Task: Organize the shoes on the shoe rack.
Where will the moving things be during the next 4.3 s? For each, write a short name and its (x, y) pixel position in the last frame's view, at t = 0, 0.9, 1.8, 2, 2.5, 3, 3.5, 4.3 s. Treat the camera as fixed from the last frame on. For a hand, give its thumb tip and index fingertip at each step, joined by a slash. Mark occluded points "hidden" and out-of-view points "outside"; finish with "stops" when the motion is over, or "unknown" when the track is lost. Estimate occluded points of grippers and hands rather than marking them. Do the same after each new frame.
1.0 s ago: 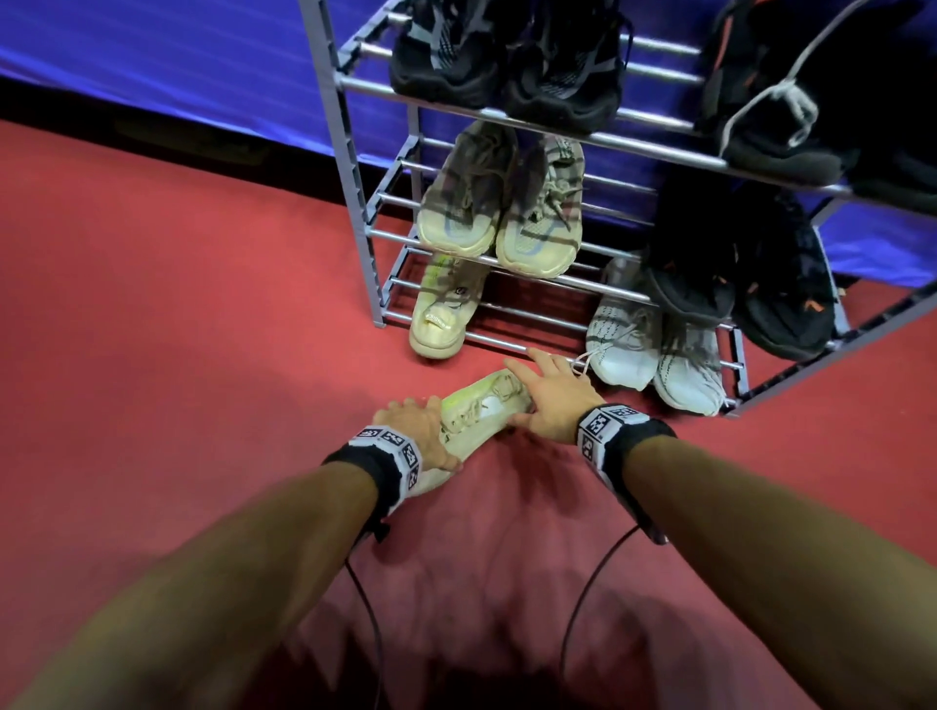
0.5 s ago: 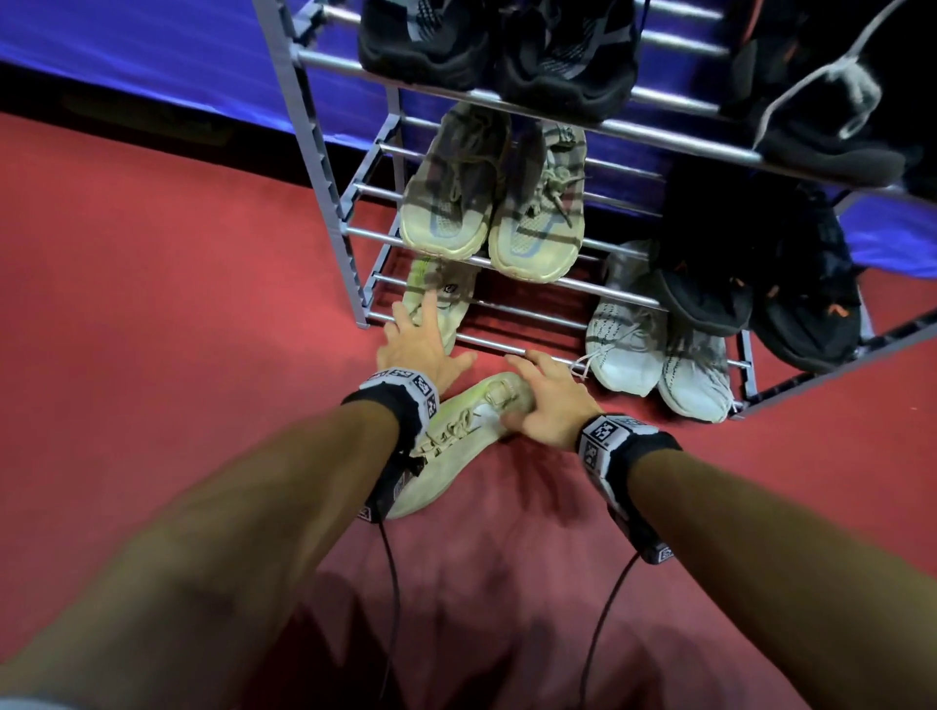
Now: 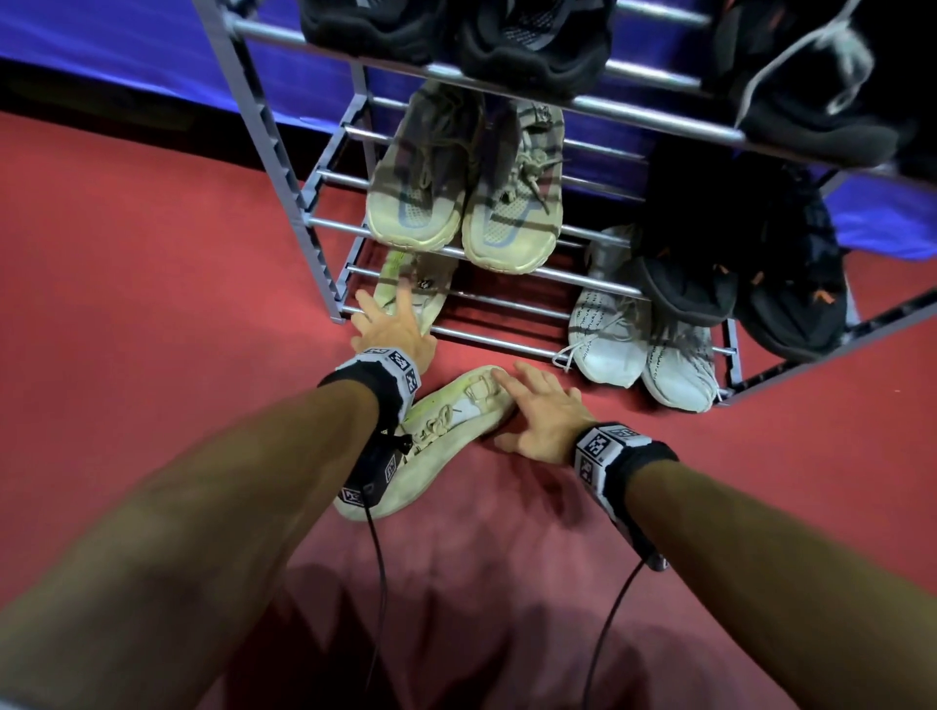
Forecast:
cream sneaker with lime stripe: (429, 439) (418, 457) (418, 457) (418, 457) (435, 442) (433, 432) (433, 438) (426, 424)
cream sneaker with lime stripe: (413, 285) (440, 390) (528, 449) (548, 468) (571, 457) (565, 467) (527, 462) (523, 464)
left hand: (427, 336)/(399, 282) (399, 435)/(411, 367) (444, 452)/(508, 399) (447, 461)/(513, 408) (477, 450)/(455, 358) (451, 466)/(434, 382) (458, 524)/(423, 413) (446, 486)/(436, 406)
right hand: (494, 441)/(496, 364) (462, 470)/(442, 356) (515, 494)/(516, 374) (527, 508)/(523, 412) (540, 472)/(584, 419) (535, 448)/(598, 438) (489, 464)/(557, 407) (480, 486)/(530, 409)

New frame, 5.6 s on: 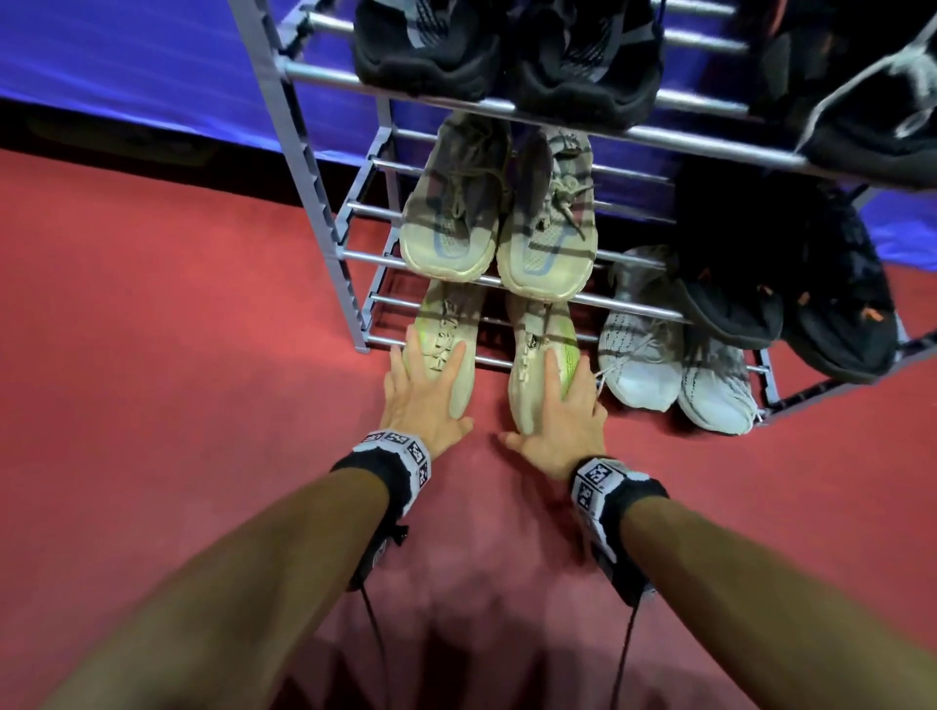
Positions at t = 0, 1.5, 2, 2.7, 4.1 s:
cream sneaker with lime stripe: (447, 337) (446, 311) (444, 312) (455, 316) (455, 316)
cream sneaker with lime stripe: (542, 354) (516, 322) (514, 324) (521, 325) (521, 325)
left hand: (471, 417)/(457, 340) (461, 363)/(411, 308) (460, 362)/(445, 320) (642, 413)/(628, 352) (677, 410)/(666, 368)
right hand: (500, 431)/(557, 347) (484, 375)/(532, 348) (486, 371)/(543, 338) (667, 416)/(706, 368) (722, 428)/(732, 376)

